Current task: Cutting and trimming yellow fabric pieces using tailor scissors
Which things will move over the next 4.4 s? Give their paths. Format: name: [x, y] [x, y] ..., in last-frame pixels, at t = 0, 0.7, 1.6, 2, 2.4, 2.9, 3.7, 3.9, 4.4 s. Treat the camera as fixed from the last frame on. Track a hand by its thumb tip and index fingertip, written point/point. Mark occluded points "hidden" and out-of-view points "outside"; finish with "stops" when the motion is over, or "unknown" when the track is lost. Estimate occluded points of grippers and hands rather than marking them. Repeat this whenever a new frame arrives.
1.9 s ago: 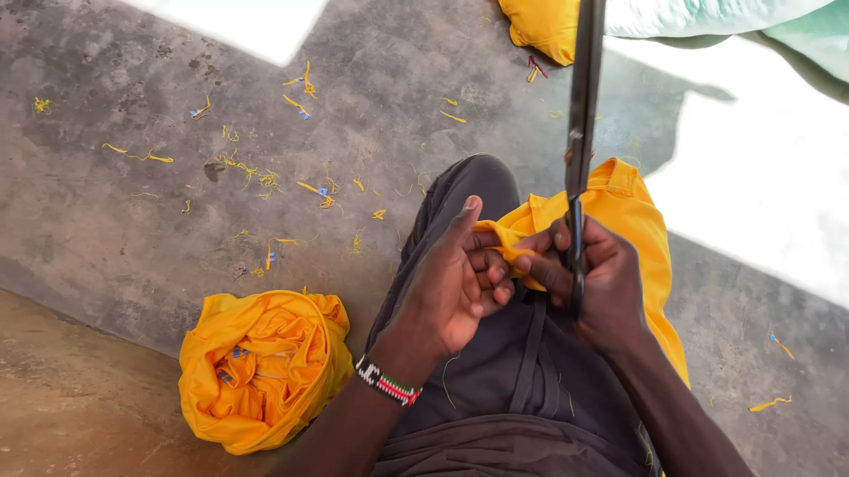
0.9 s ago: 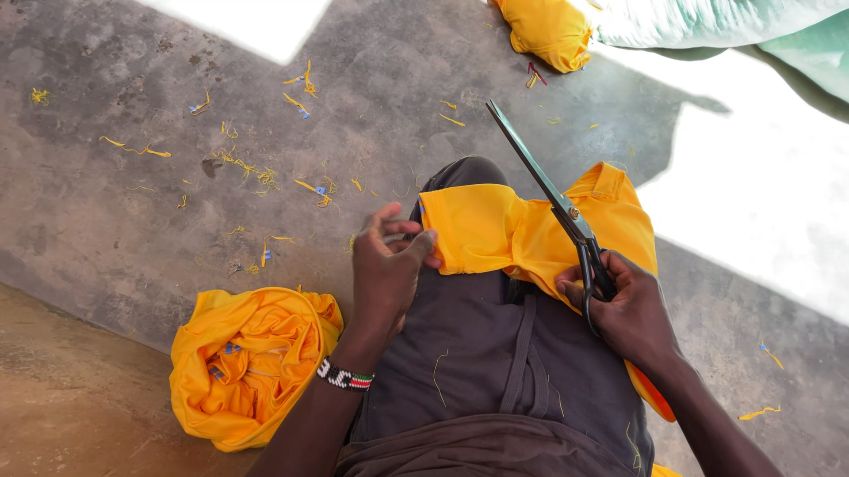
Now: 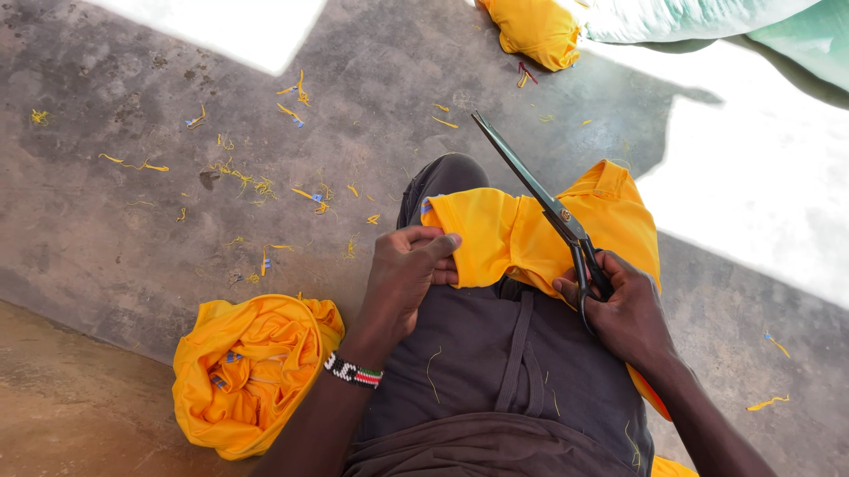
black-handled tailor scissors: [560, 219] [578, 234] [563, 279] [574, 280] [569, 285] [573, 284] [571, 294] stops
yellow shirt with blue stripes: [557, 244] [562, 225] stops
left hand: [456, 240]/[448, 239] [490, 240]/[464, 157] [502, 262]/[463, 189] [491, 251]/[481, 223] [505, 266]/[491, 228] [482, 244]/[477, 215] [481, 261]/[477, 213] [489, 265]/[479, 216] [480, 256]/[477, 221]
right hand: [557, 286]/[572, 288] [573, 310]/[599, 316] [565, 374]/[613, 350] [584, 373]/[638, 365] [571, 389]/[616, 352] [580, 381]/[628, 363] [571, 397]/[618, 365] [563, 390]/[615, 359] [572, 383]/[619, 369]

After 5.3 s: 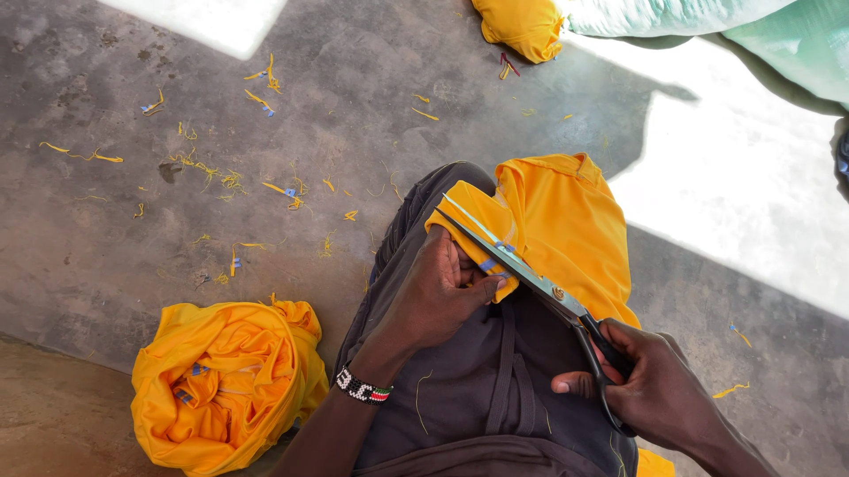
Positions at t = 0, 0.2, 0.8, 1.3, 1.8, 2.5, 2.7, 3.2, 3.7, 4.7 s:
black-handled tailor scissors: [553, 295] [561, 296] [560, 303] [561, 313] [570, 307] [580, 321] [583, 323] [576, 319] [571, 312] [625, 262]
yellow shirt with blue stripes: [554, 228] [556, 227] [555, 230] [557, 233] [558, 234] [564, 234] [563, 234] [562, 232] [563, 232] [561, 247]
left hand: [500, 285]/[481, 247] [498, 280]/[486, 246] [503, 284]/[484, 233] [502, 296]/[485, 243] [511, 286]/[496, 245] [532, 286]/[517, 220] [527, 281]/[507, 215] [524, 281]/[508, 216] [529, 284]/[511, 220] [449, 192]/[438, 169]
right hand: [556, 389]/[612, 383] [566, 389]/[603, 386] [563, 393]/[609, 391] [566, 418]/[614, 400] [578, 396]/[605, 393] [575, 421]/[606, 406] [576, 424]/[611, 409] [566, 423]/[592, 393] [559, 411]/[615, 401] [592, 354]/[640, 349]

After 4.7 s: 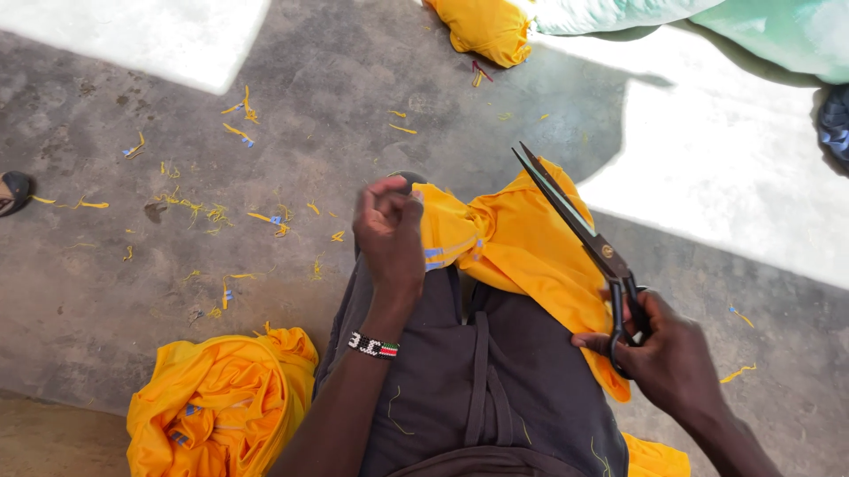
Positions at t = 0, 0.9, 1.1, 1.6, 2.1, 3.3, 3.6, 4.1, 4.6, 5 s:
black-handled tailor scissors: [601, 252] [580, 255] [554, 224] [546, 232] [547, 230] [534, 258] [531, 255] [545, 244] [558, 242] [556, 244]
yellow shirt with blue stripes: [531, 245] [503, 279] [494, 280] [490, 275] [489, 276] [483, 287] [481, 288] [481, 279] stops
left hand: [416, 203]/[403, 183] [356, 334]/[359, 278] [431, 254]/[444, 222] [449, 239]/[461, 230] [443, 230]/[444, 229] [432, 237]/[439, 232] [432, 240]/[439, 232] [371, 226]/[342, 176] [444, 203]/[446, 202] [422, 196]/[426, 195]
right hand: [578, 347]/[625, 336] [576, 335]/[583, 330] [554, 302]/[581, 302] [547, 304]/[582, 309] [548, 303]/[586, 306] [584, 321]/[597, 286] [561, 306]/[604, 280] [556, 306]/[599, 309] [557, 303]/[602, 317] [558, 303]/[606, 308]

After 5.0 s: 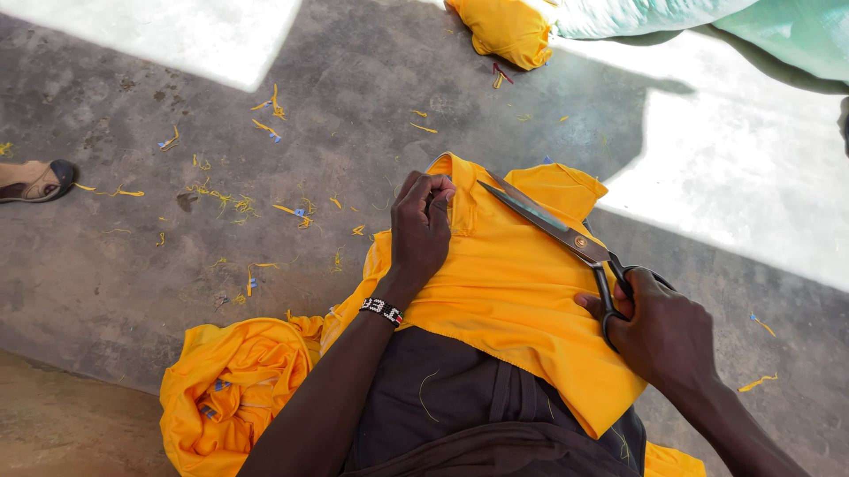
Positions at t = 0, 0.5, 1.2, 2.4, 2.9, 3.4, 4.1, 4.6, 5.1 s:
black-handled tailor scissors: [580, 244] [583, 255] [539, 185] [644, 166] [583, 191] [531, 140] [536, 160] [562, 239] [558, 158]
left hand: [447, 193]/[451, 192] [452, 212]/[452, 211] [376, 209]/[362, 223] [387, 199]/[390, 206] [429, 226]/[420, 190] [414, 241]/[429, 210] [411, 220]/[421, 218] [417, 220]/[417, 202] [307, 181]/[318, 183]
right hand: [580, 304]/[630, 310] [595, 313]/[646, 300] [537, 254]/[575, 250] [605, 242]/[628, 226] [553, 261]/[580, 260] [514, 196]/[540, 203] [530, 232]/[561, 220] [593, 308]/[632, 289] [559, 236]/[583, 224]

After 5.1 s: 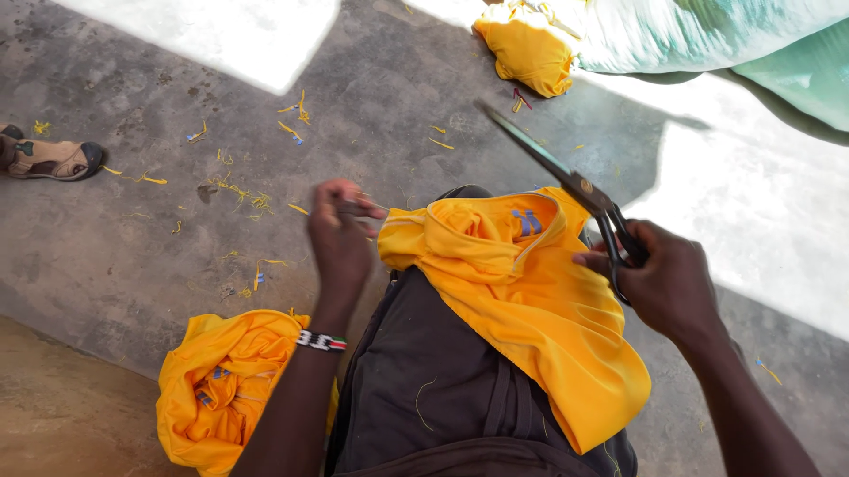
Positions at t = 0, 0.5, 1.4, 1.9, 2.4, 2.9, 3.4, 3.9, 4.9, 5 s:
black-handled tailor scissors: [584, 191] [544, 141] [561, 243] [570, 241] [565, 239] [562, 240] [599, 294] [599, 331] [593, 339] [601, 328]
yellow shirt with blue stripes: [531, 291] [526, 293] [521, 310] [522, 309] [521, 303] [519, 305] [529, 309] stops
left hand: [344, 191]/[354, 194] [430, 212]/[417, 221] [472, 270]/[490, 250] [479, 248]/[488, 251] [498, 249]/[504, 248] [483, 263]/[481, 267] [486, 262]/[490, 254] [498, 253]/[502, 255] [493, 263]/[490, 260] [489, 258]/[489, 255]
right hand: [580, 265]/[604, 256] [535, 211]/[553, 205] [553, 312]/[556, 301] [557, 311]/[562, 302] [556, 310]/[561, 303] [550, 310]/[558, 301] [604, 372]/[626, 374] [641, 400]/[651, 411] [621, 413]/[646, 417] [619, 409]/[633, 403]

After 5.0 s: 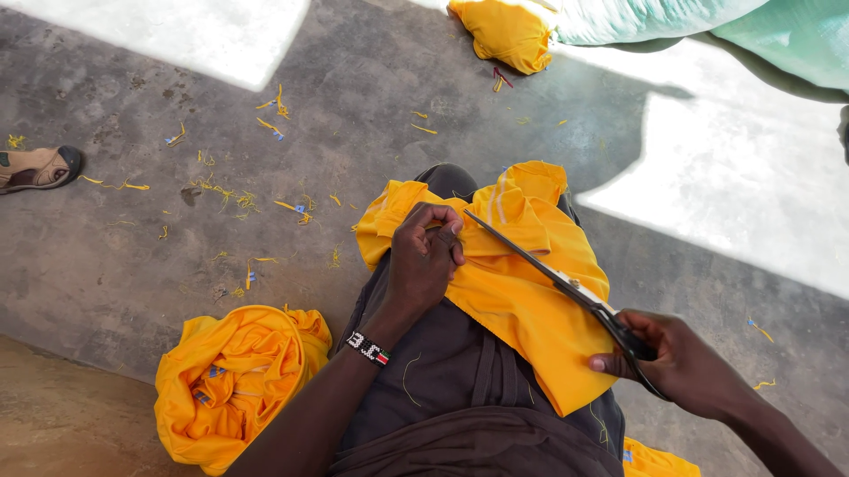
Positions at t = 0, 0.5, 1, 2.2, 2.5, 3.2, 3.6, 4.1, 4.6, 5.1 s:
black-handled tailor scissors: [574, 290] [584, 283] [586, 276] [572, 271] [574, 272] [577, 269] [577, 268] [575, 267] stops
left hand: [458, 227]/[457, 225] [460, 244]/[461, 210] [438, 221]/[442, 220] [417, 217]/[423, 211] [250, 186]/[244, 175] [367, 199]/[358, 174] [361, 195]/[368, 190] [373, 197]/[361, 193] [295, 187]/[295, 178] [385, 232]/[365, 180]
right hand: [595, 367]/[609, 361] [605, 357]/[648, 351] [605, 345]/[649, 339] [611, 330]/[638, 324] [597, 332]/[636, 331] [608, 333]/[640, 324] [602, 332]/[638, 320] [599, 334]/[635, 318] [599, 332]/[632, 321] [589, 324]/[618, 322]

